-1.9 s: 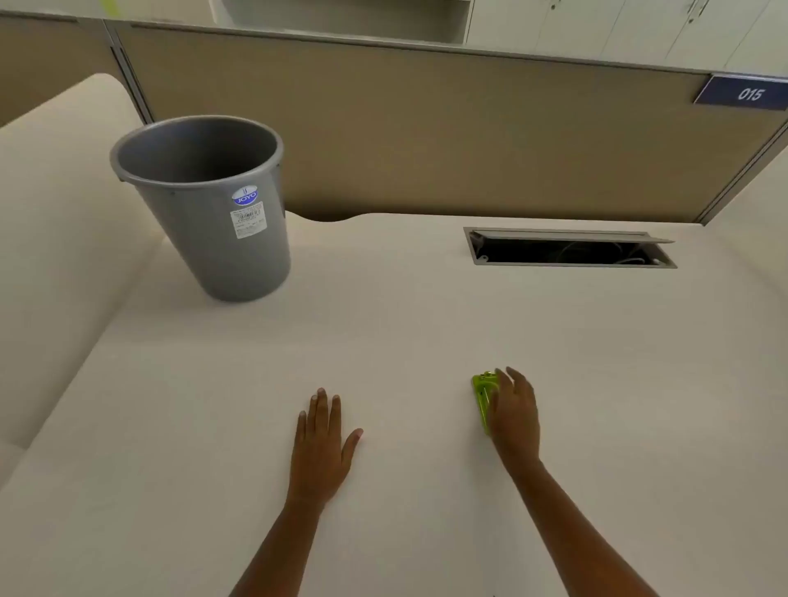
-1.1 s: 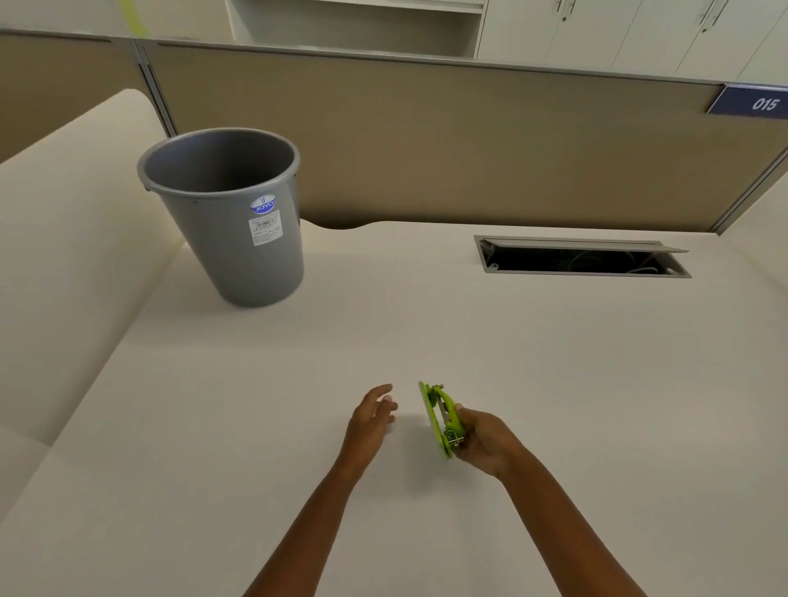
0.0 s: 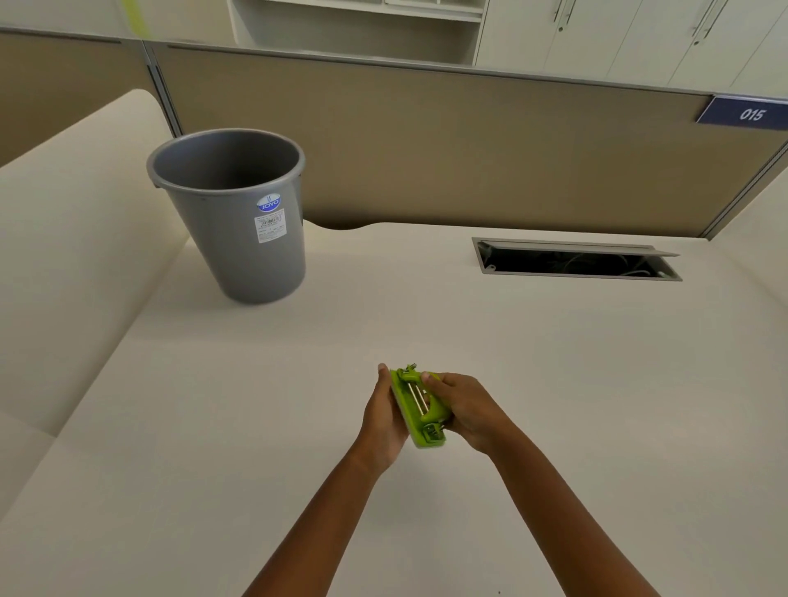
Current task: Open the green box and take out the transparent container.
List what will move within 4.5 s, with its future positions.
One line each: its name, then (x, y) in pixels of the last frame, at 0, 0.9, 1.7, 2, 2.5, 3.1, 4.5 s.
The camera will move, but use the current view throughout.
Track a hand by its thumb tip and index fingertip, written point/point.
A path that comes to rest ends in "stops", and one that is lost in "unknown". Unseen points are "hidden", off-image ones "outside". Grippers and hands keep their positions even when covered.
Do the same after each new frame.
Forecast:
green hole punch: (419, 406) (408, 412) (382, 384) (382, 385) (389, 392) (397, 404) (408, 387)
left hand: (384, 365)/(423, 371) (387, 374)/(418, 377) (342, 355)/(387, 345) (345, 352)/(386, 342) (362, 352)/(403, 346) (375, 354)/(419, 361) (376, 355)/(422, 358)
right hand: (421, 375)/(415, 388) (408, 376)/(408, 391) (415, 387)/(403, 394) (412, 393)/(402, 393) (429, 347)/(416, 357) (408, 354)/(404, 365) (408, 353)/(407, 367)

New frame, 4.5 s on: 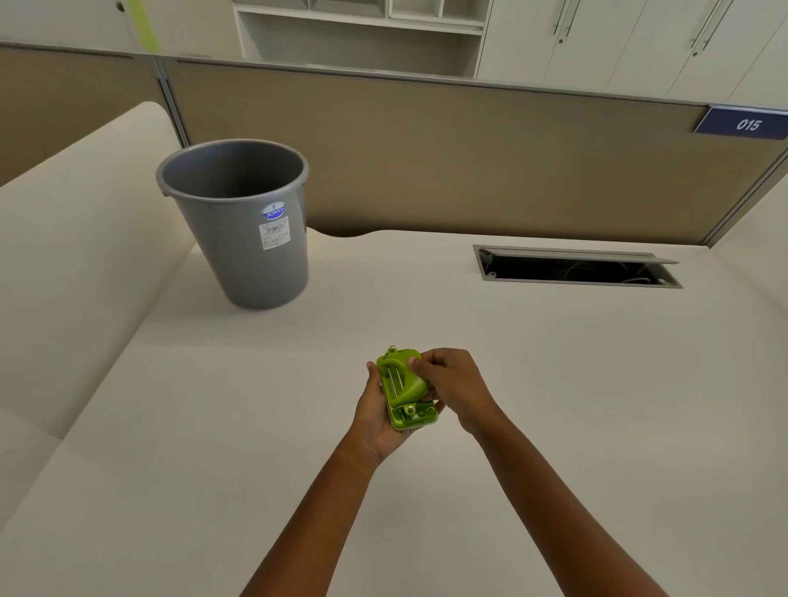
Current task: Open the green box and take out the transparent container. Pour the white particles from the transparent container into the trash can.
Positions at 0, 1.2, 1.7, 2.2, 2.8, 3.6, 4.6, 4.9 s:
green hole punch: (406, 389) (440, 360) (467, 373) (490, 418) stops
transparent plastic tray: hidden (403, 386) (392, 388) (393, 385) (394, 381) (387, 369) (295, 201) (272, 173)
left hand: (377, 360)/(422, 362) (375, 355)/(424, 360) (365, 360)/(406, 361) (363, 357)/(407, 357) (365, 351)/(408, 352) (358, 342)/(401, 339) (215, 193)/(168, 176) (233, 188)/(182, 174)
right hand: (408, 358)/(407, 372) (448, 382)/(434, 364) (486, 359)/(474, 366) (507, 401)/(497, 408) (507, 395)/(519, 390) (403, 383)/(396, 383) (308, 217)/(306, 217) (282, 186)/(283, 186)

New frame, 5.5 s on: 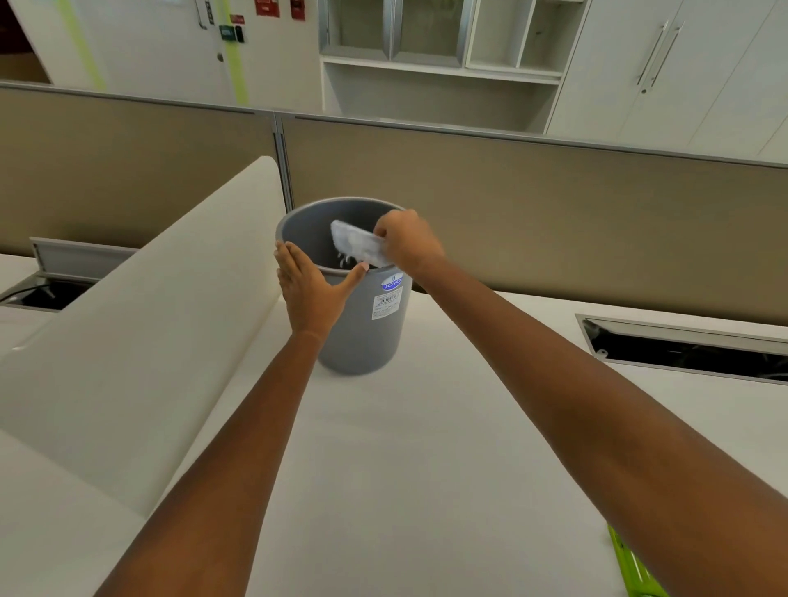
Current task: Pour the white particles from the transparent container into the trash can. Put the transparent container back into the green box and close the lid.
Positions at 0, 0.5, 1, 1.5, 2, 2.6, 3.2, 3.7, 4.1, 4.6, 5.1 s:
green hole punch: (635, 566) (635, 566) (635, 566) (635, 566) (635, 566) (635, 566) (639, 569) (570, 543) (553, 543) (554, 542) (546, 538)
transparent plastic tray: (359, 244) (371, 260) (372, 226) (387, 227) (434, 290) (481, 448) (498, 495) (514, 530) hidden hidden hidden
left hand: (360, 262)/(282, 239) (361, 263)/(284, 238) (360, 262)/(285, 238) (359, 262)/(286, 239) (363, 295)/(364, 281) (447, 413)/(497, 411) (466, 458)/(519, 466) (491, 491)/(543, 499) (500, 492)/(551, 507) (508, 492)/(553, 499) (489, 483)/(535, 481)
right hand: (389, 242)/(382, 243) (380, 245)/(367, 238) (406, 245)/(409, 231) (409, 248)/(408, 241) (463, 320)/(451, 309) (571, 487)/(563, 479) (641, 550)/(640, 557) (571, 517)/(569, 520) (562, 524)/(564, 530) (558, 522)/(557, 525) (559, 525)/(546, 518)

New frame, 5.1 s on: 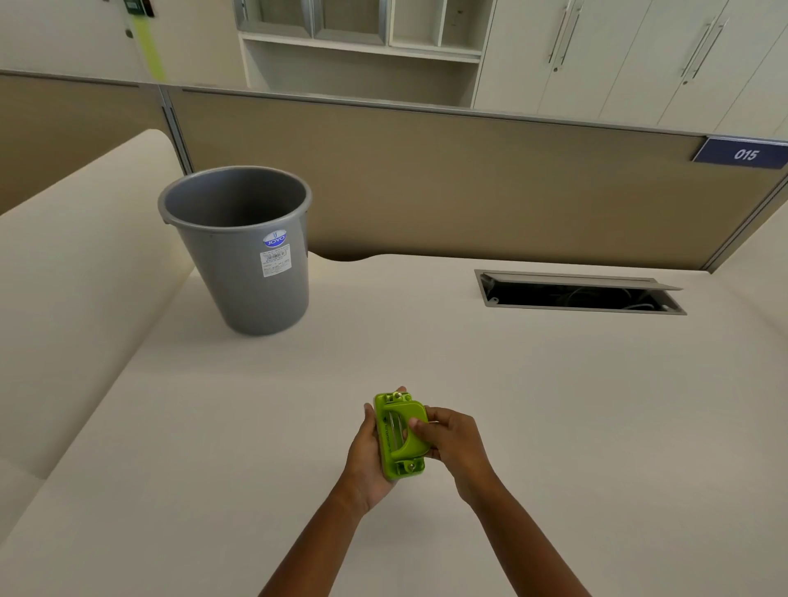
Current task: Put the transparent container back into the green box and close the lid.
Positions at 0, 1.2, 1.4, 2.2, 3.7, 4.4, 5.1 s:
green hole punch: (401, 434) (402, 437) (400, 441) (400, 435) (418, 456) (414, 466) (396, 435)
left hand: (368, 405)/(405, 398) (371, 398)/(412, 396) (371, 402)/(410, 399) (369, 398)/(412, 393) (399, 409)/(429, 410) (403, 417)/(433, 419) (369, 396)/(398, 395)
right hand: (410, 422)/(401, 419) (419, 395)/(404, 422) (410, 402)/(404, 426) (404, 413)/(398, 417) (430, 415)/(426, 416) (428, 432)/(418, 434) (424, 453)/(414, 451)

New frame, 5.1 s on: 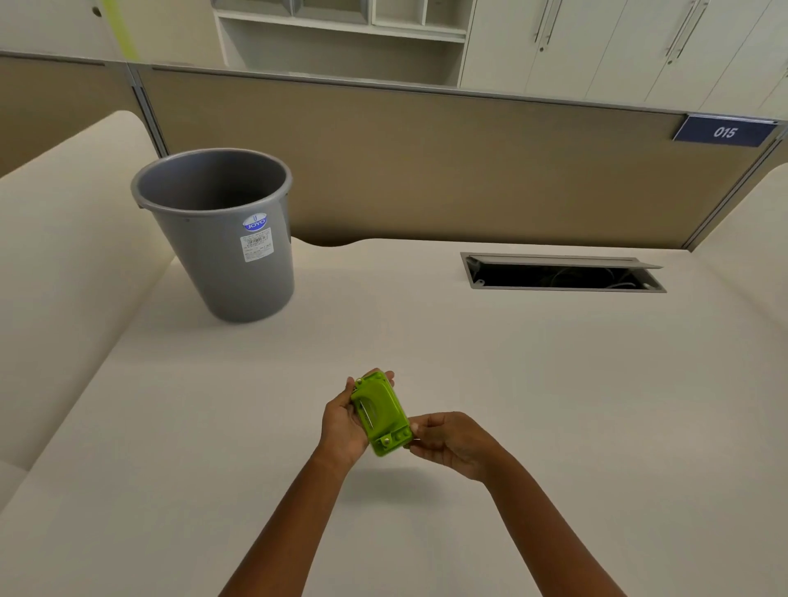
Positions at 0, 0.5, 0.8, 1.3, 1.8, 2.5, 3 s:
green hole punch: (382, 414) (388, 410) (392, 414) (421, 406) (418, 409) (465, 409) (472, 420)
left hand: (355, 377)/(384, 375) (361, 375)/(389, 371) (368, 373)/(397, 377) (405, 417)/(417, 415) (402, 438)/(406, 434) (387, 417)/(377, 384) (377, 480)/(363, 437)
right hand: (410, 431)/(400, 429) (412, 435)/(404, 429) (417, 386)/(399, 394) (424, 394)/(426, 402) (418, 398)/(423, 405) (467, 401)/(469, 411) (472, 412)/(484, 424)

